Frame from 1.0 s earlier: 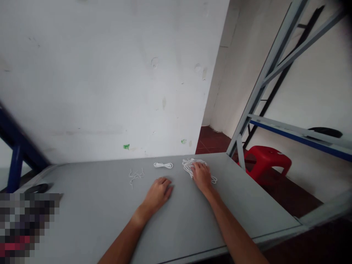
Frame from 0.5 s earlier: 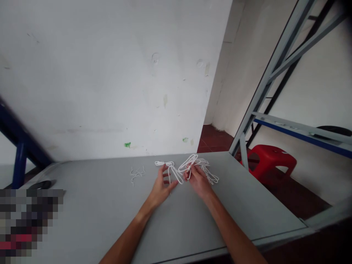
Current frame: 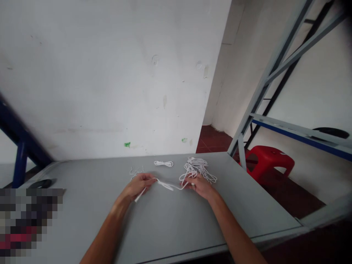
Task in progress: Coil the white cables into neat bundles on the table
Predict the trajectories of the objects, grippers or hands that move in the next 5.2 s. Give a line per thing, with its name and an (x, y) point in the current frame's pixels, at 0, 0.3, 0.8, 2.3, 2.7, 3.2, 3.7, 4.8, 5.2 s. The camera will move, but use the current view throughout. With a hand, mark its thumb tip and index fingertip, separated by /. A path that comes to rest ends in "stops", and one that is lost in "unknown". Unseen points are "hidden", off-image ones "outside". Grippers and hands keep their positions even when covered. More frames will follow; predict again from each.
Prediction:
white cable: (168, 186) (174, 186) (168, 186) (167, 184) (172, 180) (172, 183) (169, 193) (175, 196) (175, 195)
left hand: (157, 178)/(156, 183) (140, 171)/(141, 176) (154, 179)/(152, 177) (156, 191)/(159, 184) (157, 184)/(157, 187) (155, 182)/(157, 183) (160, 186)/(162, 188) (158, 181)/(157, 187) (163, 195)/(160, 191)
right hand: (184, 178)/(185, 179) (191, 177)/(193, 177) (178, 182)/(176, 175) (178, 184)/(179, 184) (182, 174)/(183, 176) (181, 175)/(181, 175) (171, 185)/(167, 185) (176, 175)/(176, 181) (178, 175)/(179, 178)

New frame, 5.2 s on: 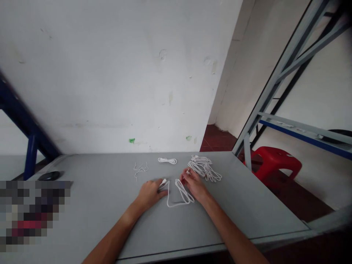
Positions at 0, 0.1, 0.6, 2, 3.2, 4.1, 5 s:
white cable: (179, 192) (178, 192) (169, 189) (175, 183) (166, 165) (170, 174) (174, 177)
left hand: (167, 191)/(164, 187) (167, 189)/(164, 188) (161, 173)/(166, 184) (150, 170)/(149, 176) (143, 168)/(143, 174) (150, 171)/(149, 176) (161, 177)/(160, 180)
right hand: (183, 172)/(183, 176) (180, 177)/(182, 179) (175, 181)/(174, 176) (184, 176)/(184, 180) (203, 165)/(202, 168) (198, 166)/(200, 169) (188, 164)/(189, 168)

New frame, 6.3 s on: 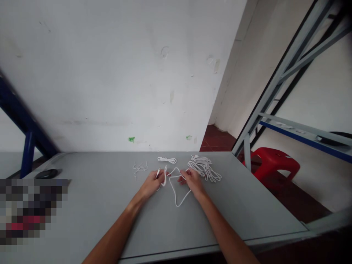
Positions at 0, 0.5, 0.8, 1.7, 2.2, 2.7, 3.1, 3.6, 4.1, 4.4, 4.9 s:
white cable: (174, 183) (172, 179) (175, 178) (173, 179) (176, 189) (173, 184) (172, 186) (179, 176) (179, 178) (179, 179) (175, 178)
left hand: (168, 172)/(166, 181) (169, 173)/(167, 181) (167, 175)/(164, 181) (167, 174)/(164, 181) (175, 204)/(178, 188) (168, 174)/(167, 182) (167, 178)/(167, 181) (173, 191)/(172, 177) (176, 196)/(173, 189) (171, 189)/(171, 190) (167, 185)/(170, 184)
right hand: (179, 170)/(185, 175) (183, 167)/(182, 170) (191, 163)/(189, 169) (179, 171)/(178, 168) (181, 170)/(182, 169) (175, 173)/(174, 177) (169, 194)/(171, 186) (185, 168)/(189, 171) (184, 166)/(184, 165) (183, 167)/(181, 168) (179, 170)/(180, 178)

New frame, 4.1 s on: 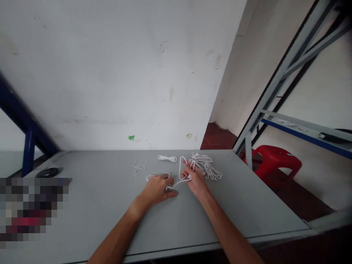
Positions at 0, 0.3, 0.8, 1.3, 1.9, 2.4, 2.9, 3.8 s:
left hand: (176, 194)/(173, 187) (171, 187)/(172, 189) (168, 183)/(170, 182) (170, 176)/(172, 172) (174, 179)/(169, 186) (172, 176)/(171, 185) (161, 167)/(170, 174) (164, 168)/(162, 171)
right hand: (185, 164)/(184, 163) (184, 165)/(181, 166) (180, 169)/(181, 176) (173, 174)/(173, 177) (180, 170)/(181, 165) (185, 165)/(186, 167) (185, 164)/(183, 168) (170, 187)/(174, 189)

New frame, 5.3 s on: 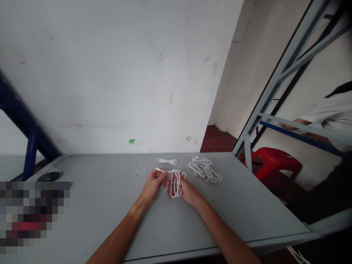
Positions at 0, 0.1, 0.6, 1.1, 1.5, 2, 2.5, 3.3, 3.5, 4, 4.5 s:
white cable: (175, 183) (177, 180) (182, 177) (173, 184) (172, 184) (173, 179) (174, 174) (175, 172) stops
left hand: (168, 172)/(166, 176) (169, 174)/(167, 177) (178, 185)/(181, 185) (176, 182)/(176, 181) (168, 175)/(168, 181) (166, 173)/(167, 179) (144, 172)/(146, 171) (165, 174)/(165, 178) (165, 172)/(164, 177) unknown
right hand: (178, 172)/(172, 180) (181, 170)/(174, 178) (179, 170)/(177, 176) (172, 191)/(171, 181) (168, 189)/(168, 182) (170, 181)/(170, 184) (176, 175)/(179, 181) (178, 172)/(179, 179) stops

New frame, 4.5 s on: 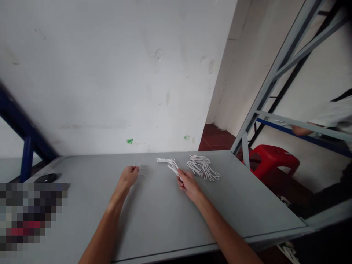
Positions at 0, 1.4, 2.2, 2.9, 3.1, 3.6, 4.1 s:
white twist tie: hidden (139, 168) (137, 166) (138, 163) (138, 162) (140, 165) (163, 173)

